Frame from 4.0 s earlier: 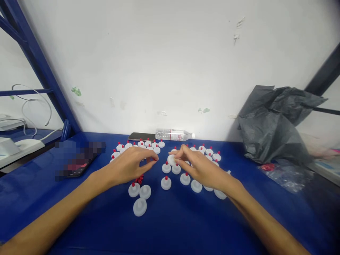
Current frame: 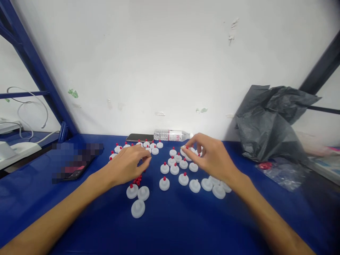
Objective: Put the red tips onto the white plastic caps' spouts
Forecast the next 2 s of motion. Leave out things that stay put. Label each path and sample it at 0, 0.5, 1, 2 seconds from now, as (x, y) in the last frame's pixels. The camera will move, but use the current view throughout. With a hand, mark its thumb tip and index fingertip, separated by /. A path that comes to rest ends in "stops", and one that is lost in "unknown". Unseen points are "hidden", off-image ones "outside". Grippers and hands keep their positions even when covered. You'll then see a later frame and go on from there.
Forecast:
white plastic cap: (184, 151) (189, 157) (189, 157) hidden
white plastic cap: (195, 186) (195, 186) (195, 186) (182, 170)
white plastic cap: (194, 167) (194, 171) (190, 174) (190, 175)
small red tip: hidden hidden (149, 170) (153, 162)
left hand: (146, 158)/(144, 166) (139, 171)/(136, 174) (143, 170)/(147, 169) (147, 164)/(149, 164)
right hand: (183, 150)/(186, 153) (189, 169)/(197, 170) (187, 172)/(190, 171) (178, 168)/(189, 167)

